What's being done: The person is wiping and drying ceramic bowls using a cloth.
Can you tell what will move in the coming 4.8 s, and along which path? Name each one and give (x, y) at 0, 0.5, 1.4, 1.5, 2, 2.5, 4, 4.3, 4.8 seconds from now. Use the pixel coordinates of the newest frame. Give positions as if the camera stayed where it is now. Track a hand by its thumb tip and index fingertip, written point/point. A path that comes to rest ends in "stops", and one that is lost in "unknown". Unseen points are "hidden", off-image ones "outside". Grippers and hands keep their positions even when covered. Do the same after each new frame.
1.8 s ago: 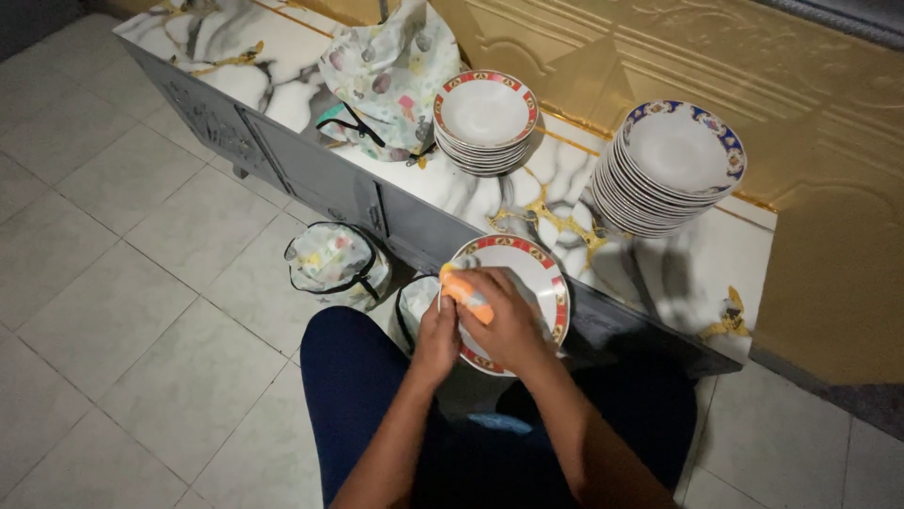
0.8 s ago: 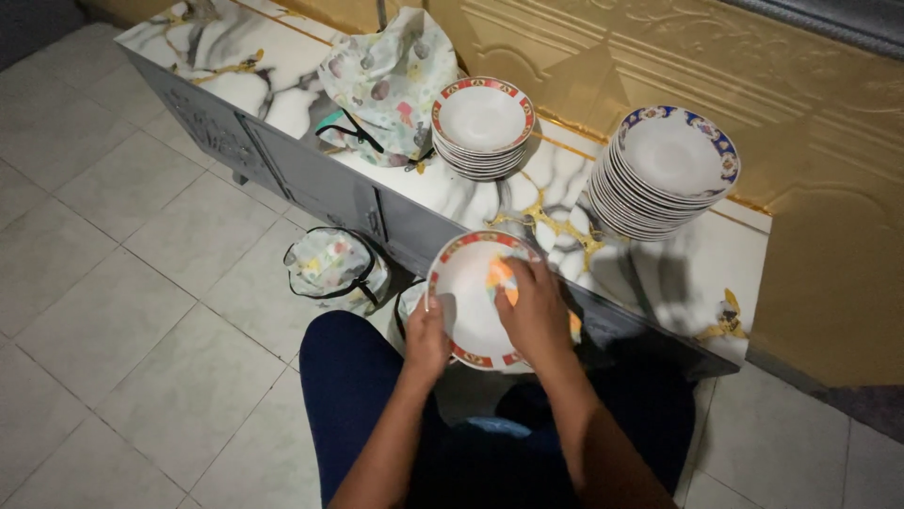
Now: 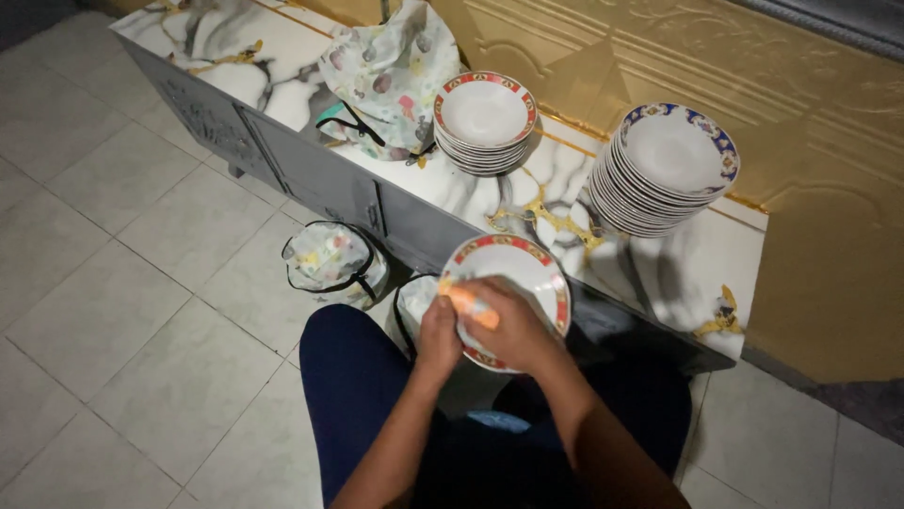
white bowl with red patterned rim: (504, 303) (510, 309) (500, 307) (508, 310) (511, 308) (494, 293) (464, 278) (497, 296) (494, 296)
orange and grey cloth: (470, 303) (475, 275) (506, 266) (479, 278) (491, 267) (506, 259) (480, 291) (477, 268) (492, 262)
left hand: (443, 300)/(462, 296) (447, 301)/(469, 296) (441, 299)/(459, 289) (447, 299)/(467, 298) (449, 299)/(469, 293) (440, 287)/(460, 283) (403, 289)/(426, 282) (432, 294)/(455, 288) (432, 294)/(454, 288)
right hand: (465, 320)/(460, 287) (471, 291)/(478, 254) (499, 278)/(513, 245) (475, 293)/(478, 258) (484, 281)/(497, 246) (497, 269)/(516, 240) (483, 314)/(478, 273) (472, 289)/(481, 245) (486, 281)/(499, 241)

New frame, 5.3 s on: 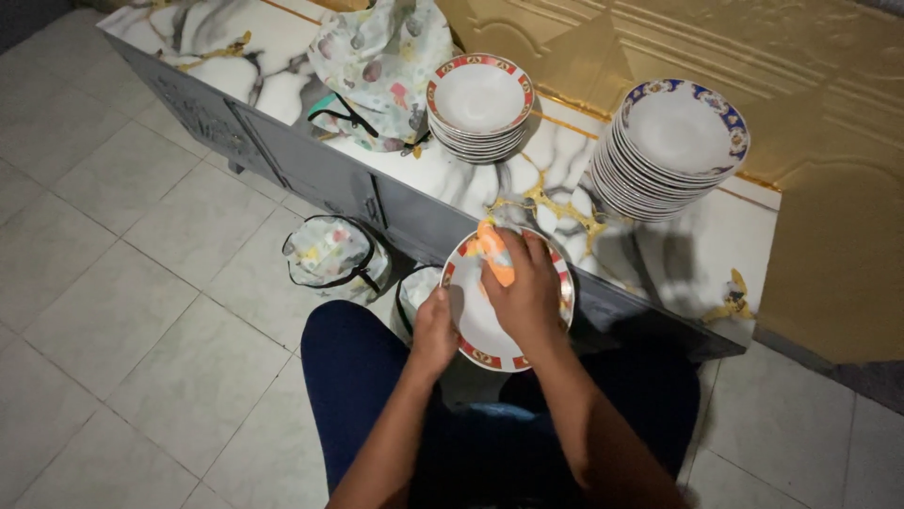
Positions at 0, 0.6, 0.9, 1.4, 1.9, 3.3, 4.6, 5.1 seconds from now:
white bowl with red patterned rim: (507, 298) (489, 286) (505, 296) (502, 290) (487, 279) (511, 303) (491, 293) (465, 274)
orange and grey cloth: (494, 253) (496, 268) (468, 279) (469, 288) (465, 300) (488, 258) (504, 286) (484, 292)
left hand: (439, 290)/(463, 280) (428, 287)/(452, 278) (443, 293)/(464, 290) (442, 290)/(459, 280) (426, 285)/(444, 271) (453, 295)/(469, 282) (438, 290)/(450, 275) (405, 281)/(426, 277)
right hand: (485, 267)/(500, 228) (492, 286)/(508, 252) (464, 295)/(463, 259) (470, 305)/(466, 267) (462, 319)/(460, 281) (479, 268)/(487, 237) (502, 300)/(512, 272) (486, 311)/(483, 275)

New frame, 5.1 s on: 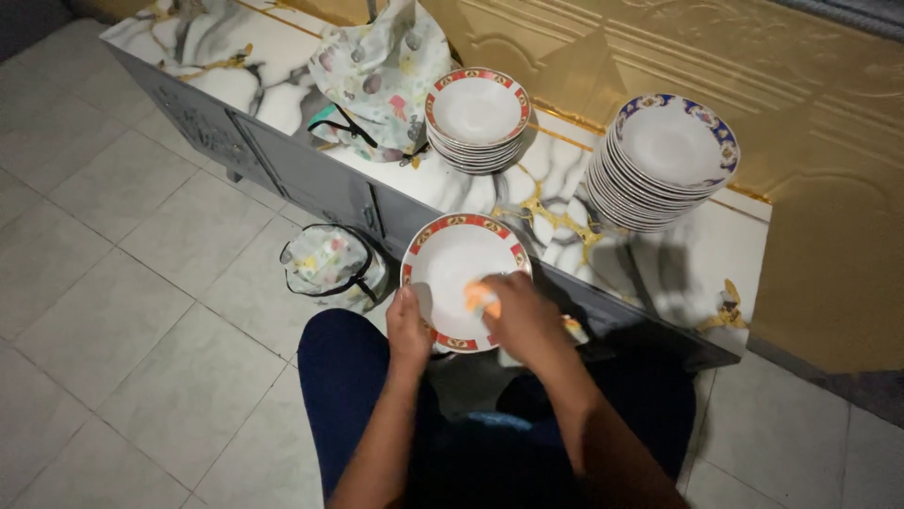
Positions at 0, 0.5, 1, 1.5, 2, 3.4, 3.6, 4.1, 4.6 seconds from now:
white bowl with red patterned rim: (466, 281) (510, 309) (499, 306) (474, 281) (494, 294) (476, 286) (482, 293) (485, 300) (472, 264)
orange and grey cloth: (484, 298) (499, 265) (497, 266) (507, 280) (498, 286) (527, 280) (538, 289) (542, 285) (528, 289)
left hand: (406, 288)/(427, 284) (449, 298)/(472, 294) (446, 298)/(459, 286) (416, 289)/(433, 274) (430, 292)/(452, 278) (421, 301)/(437, 286) (422, 296)/(441, 283) (422, 293)/(445, 283) (417, 289)/(429, 273)
right hand: (486, 318)/(484, 282) (497, 281)/(498, 249) (490, 277)/(500, 247) (504, 294)/(512, 261) (492, 283)/(500, 253) (521, 286)/(540, 258) (538, 272)/(541, 262) (543, 275)/(541, 262) (525, 280)/(524, 270)

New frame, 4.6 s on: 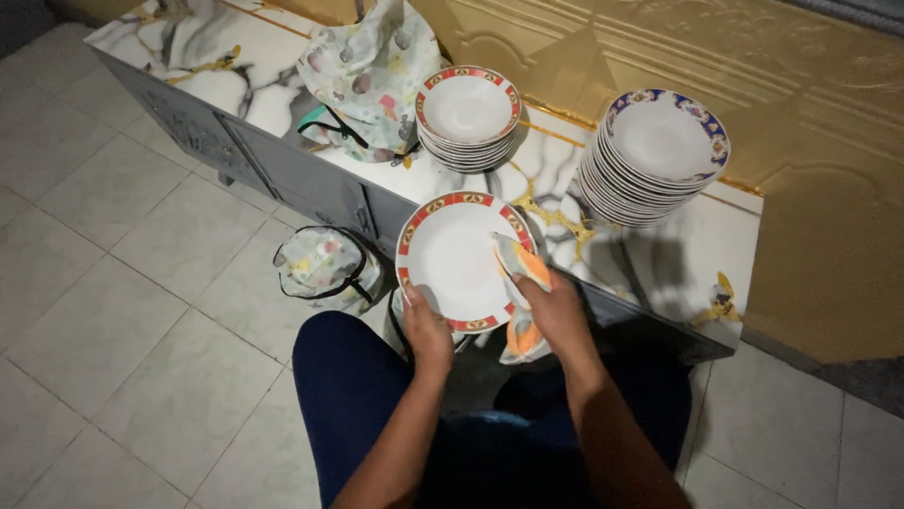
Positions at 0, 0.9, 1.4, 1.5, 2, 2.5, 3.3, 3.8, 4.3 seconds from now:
white bowl with red patterned rim: (465, 262) (497, 170) (512, 119) (515, 113) (659, 94) (674, 115) (665, 122) (663, 121) (653, 140)
orange and grey cloth: (521, 286) (548, 187) (553, 119) (561, 118) (715, 83) (729, 119) (753, 137) (747, 134) (741, 104)
left hand: (411, 288)/(423, 271) (441, 172)/(439, 160) (463, 108)/(460, 114) (467, 98)/(462, 91) (595, 66)/(592, 54) (636, 64)/(634, 69) (623, 80)/(619, 90) (624, 78)/(620, 66) (525, 84)/(522, 70)
right hand: (518, 276)/(517, 267) (546, 183)/(546, 174) (557, 115)/(562, 106) (564, 116)/(581, 108) (704, 81)/(737, 48) (731, 112)/(732, 97) (757, 130)/(760, 130) (781, 121)/(752, 112) (718, 121)/(715, 89)

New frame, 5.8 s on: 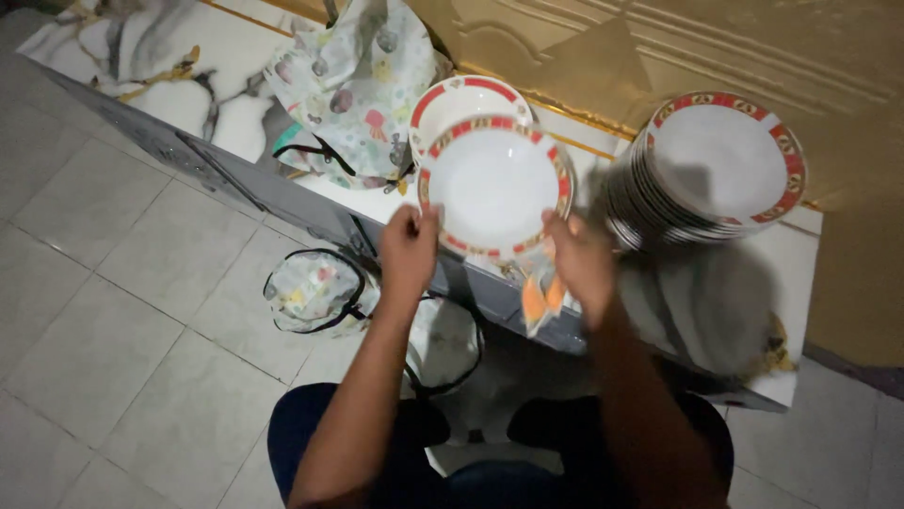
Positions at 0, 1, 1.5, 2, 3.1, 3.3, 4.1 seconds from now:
white bowl with red patterned rim: (494, 187) (496, 407) (479, 401) (486, 414) (515, 412) (495, 395) (506, 413)
orange and grey cloth: (540, 286) (482, 389) (471, 395) (486, 401) (490, 369) (465, 406) (466, 411)
left hand: (432, 210)/(424, 231) (420, 377)/(442, 354) (409, 376)/(435, 362) (414, 380)/(447, 372) (436, 366)/(459, 351) (432, 361)/(460, 359) (414, 369)/(455, 367)
right hand: (551, 214)/(551, 224) (487, 404)/(494, 355) (475, 425)/(471, 380) (484, 430)/(486, 399) (495, 392)/(503, 359) (476, 433)/(467, 400) (467, 437)/(453, 412)

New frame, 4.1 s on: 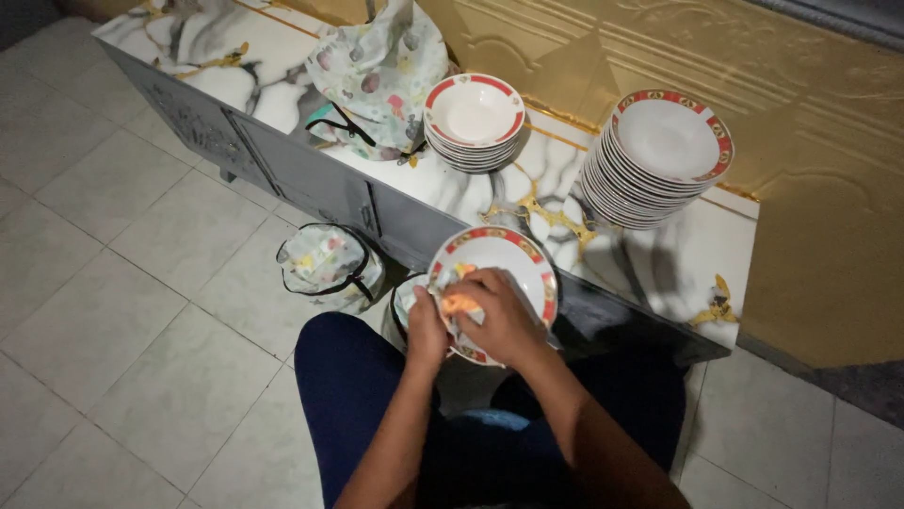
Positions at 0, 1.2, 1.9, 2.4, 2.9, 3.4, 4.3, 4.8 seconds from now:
white bowl with red patterned rim: (492, 294) (503, 298) (503, 310) (492, 303) (495, 302) (486, 294) (469, 283) (486, 290)
orange and grey cloth: (459, 296) (464, 277) (476, 274) (492, 280) (489, 273) (486, 281) (456, 309) (461, 304)
left hand: (415, 288)/(448, 297) (438, 289)/(461, 299) (446, 301)/(467, 303) (435, 295)/(455, 290) (434, 298)/(457, 296) (421, 291)/(445, 287) (407, 290)/(430, 279) (426, 294)/(449, 288)
right hand: (458, 318)/(449, 295) (467, 291)/(465, 269) (481, 281)/(486, 262) (500, 288)/(503, 268) (496, 285)/(504, 267) (490, 298)/(498, 278) (459, 328)/(451, 308) (464, 324)/(459, 301)

